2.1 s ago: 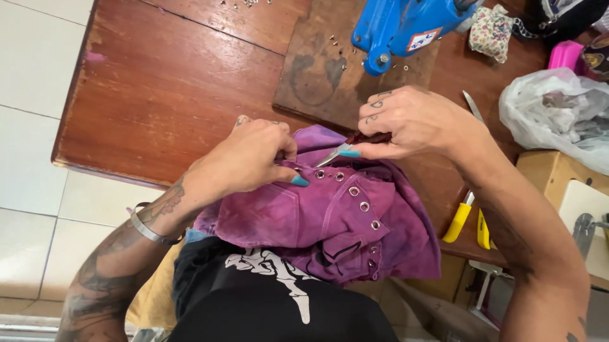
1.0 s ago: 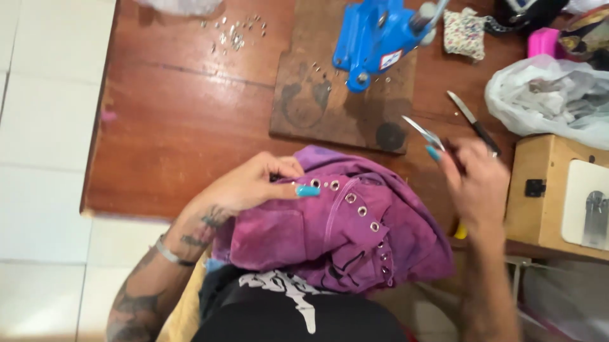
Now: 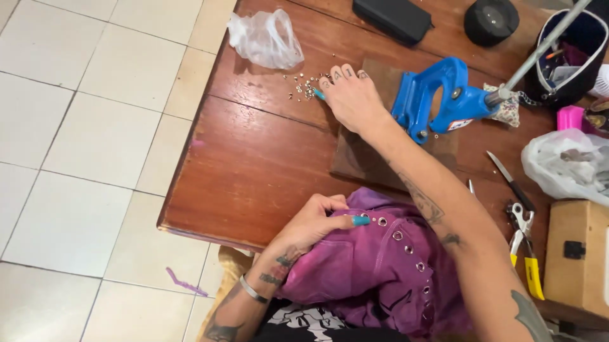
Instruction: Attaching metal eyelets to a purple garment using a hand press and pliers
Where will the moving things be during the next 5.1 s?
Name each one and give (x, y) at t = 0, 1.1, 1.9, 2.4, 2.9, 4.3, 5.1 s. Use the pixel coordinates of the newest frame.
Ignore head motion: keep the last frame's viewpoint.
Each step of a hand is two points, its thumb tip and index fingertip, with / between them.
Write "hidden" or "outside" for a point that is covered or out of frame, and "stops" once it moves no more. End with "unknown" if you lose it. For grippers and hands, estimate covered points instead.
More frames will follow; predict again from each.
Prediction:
purple garment with eyelets: (371, 261) (372, 257) (379, 264) (380, 266) (384, 261) (364, 266) (367, 260)
left hand: (365, 223)/(360, 225) (364, 219)/(358, 223) (368, 221)/(361, 226) (366, 226)/(360, 230) (371, 249)/(360, 253) (353, 286)/(372, 281) (364, 258)/(378, 259)
right hand: (327, 94)/(330, 89) (372, 160)/(377, 147) (382, 163)/(384, 153) (376, 163)/(374, 158) (398, 242)/(394, 236) (388, 270)/(382, 260) (383, 255)/(388, 253)

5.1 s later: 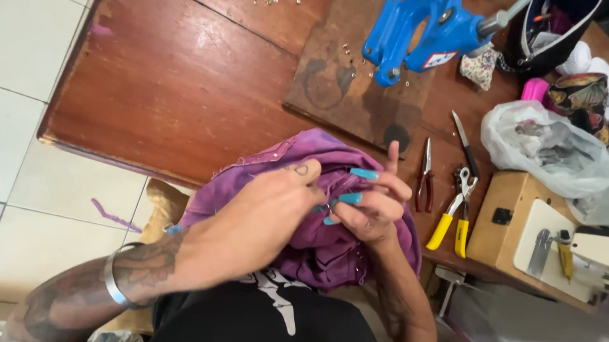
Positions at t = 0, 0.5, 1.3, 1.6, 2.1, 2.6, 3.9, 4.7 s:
purple garment with eyelets: (309, 211) (307, 211) (309, 209) (306, 227) (335, 184) (330, 172) (336, 180) (327, 178)
metal lever of the blue hand press: (516, 10) (516, 10) (516, 10) (516, 10) (516, 10) (516, 10) outside (524, 129)
left hand: (306, 209)/(323, 211) (298, 221)/(312, 217) (305, 219)/(318, 221) (346, 202)/(359, 200) (387, 81)/(381, 89) (385, 55)/(375, 61) (384, 60)/(377, 72) (381, 60)/(374, 72)
right hand: (329, 207)/(335, 206) (328, 212)/(335, 209) (334, 211)/(332, 204) (385, 197)/(368, 169) (429, 105)/(423, 116) (414, 78)/(410, 92) outside (533, 273)/(493, 242)

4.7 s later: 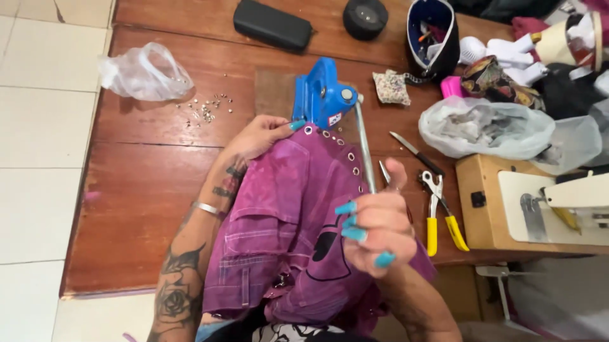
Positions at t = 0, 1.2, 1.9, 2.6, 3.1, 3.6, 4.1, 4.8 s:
purple garment with eyelets: (304, 228) (326, 265) (312, 325) (318, 283) stops
red-handled needle-nose pliers: (386, 176) (386, 176) (386, 176) (393, 197) (411, 208) (329, 206) (324, 203) (331, 201)
metal lever of the blue hand press: (366, 152) (369, 61) stops
left hand: (300, 125)/(300, 135) (316, 218)/(313, 226) (284, 269)/(267, 279) (284, 117)/(280, 112) (272, 133)/(271, 126) (275, 157)/(272, 157) (285, 169)/(288, 165) (289, 172)/(293, 165)
right hand: (401, 248)/(383, 236) (365, 205)/(368, 222) (330, 250)/(343, 249) (382, 200)/(403, 207) (396, 212)/(406, 225) (323, 219)/(332, 230) (317, 214)/(328, 228) (329, 207)/(346, 220)

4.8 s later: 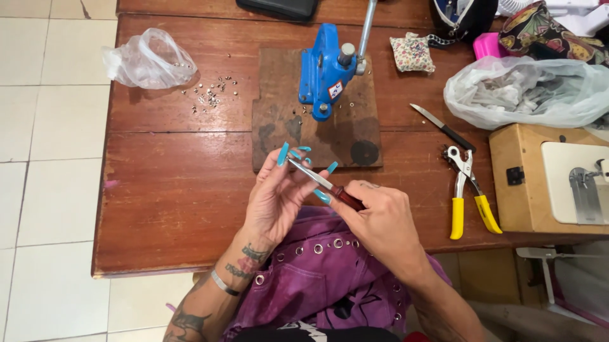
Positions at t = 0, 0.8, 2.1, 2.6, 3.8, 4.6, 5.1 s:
purple garment with eyelets: (324, 277) (314, 272) (310, 275) (304, 280) (306, 283) stops
red-handled needle-nose pliers: (335, 189) (347, 204) (351, 206) (340, 213) (332, 217) (345, 220) (352, 189)
small metal eyelet: (287, 158) (304, 238) (299, 247) (294, 255) (293, 257) (305, 262) hidden
left hand: (285, 161)/(290, 153) (300, 266)/(275, 233) (277, 274)/(276, 275) (288, 271)/(278, 247) (290, 277)/(278, 267) (301, 284)/(291, 270) (302, 288)/(290, 288)
right hand: (330, 197)/(348, 211) (331, 195)/(341, 196) (325, 197)/(351, 202) (319, 204)/(334, 206) (314, 208)/(325, 210) (334, 217)/(348, 213) (342, 203)/(356, 197)

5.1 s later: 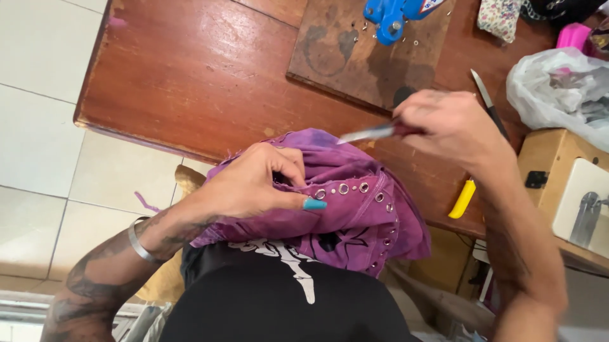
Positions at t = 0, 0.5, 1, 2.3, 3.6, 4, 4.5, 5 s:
purple garment with eyelets: (319, 207) (316, 212) (340, 200) (305, 167) (285, 181) stops
red-handled needle-nose pliers: (392, 130) (328, 172) (420, 159) hidden (416, 147) stops
left hand: (320, 206)/(305, 203) (321, 203)/(321, 196) (317, 145)/(309, 152) (320, 116)/(318, 120) (324, 194)/(328, 192) (335, 188)/(328, 193) (330, 180)/(326, 188) (334, 183)/(326, 190)
right hand: (386, 137)/(404, 136) (311, 178)/(334, 184) (421, 159)/(438, 167) outside (346, 186)/(348, 183) (352, 169)/(350, 184) (360, 172)/(356, 179) (350, 166)/(356, 177)

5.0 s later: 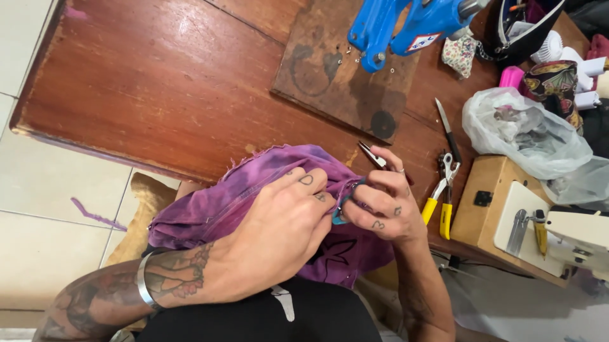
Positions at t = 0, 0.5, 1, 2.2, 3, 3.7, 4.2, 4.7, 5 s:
purple garment with eyelets: (285, 209) (284, 210) (314, 226) (335, 146) (335, 155) (322, 150) (336, 156) (353, 168) (364, 210)
metal lever of the blue hand press: (478, 4) (478, 4) (478, 4) (478, 4) (478, 4) (540, 63) outside outside outside
left hand: (333, 215)/(324, 221) (333, 219)/(322, 226) (350, 214)/(343, 217) (379, 50)/(369, 49) (365, 54)/(362, 55) (363, 49)/(366, 50) (373, 48)/(368, 49) (389, 82)/(387, 81) (355, 162)/(342, 161)
right hand: (344, 195)/(352, 207) (342, 202)/(342, 207) (383, 209)/(359, 189) (397, 61)/(393, 75) (477, 21)/(479, 6) (489, 170)/(448, 182) (544, 32)/(524, 14) (414, 101)/(413, 101) (409, 185)/(406, 185)

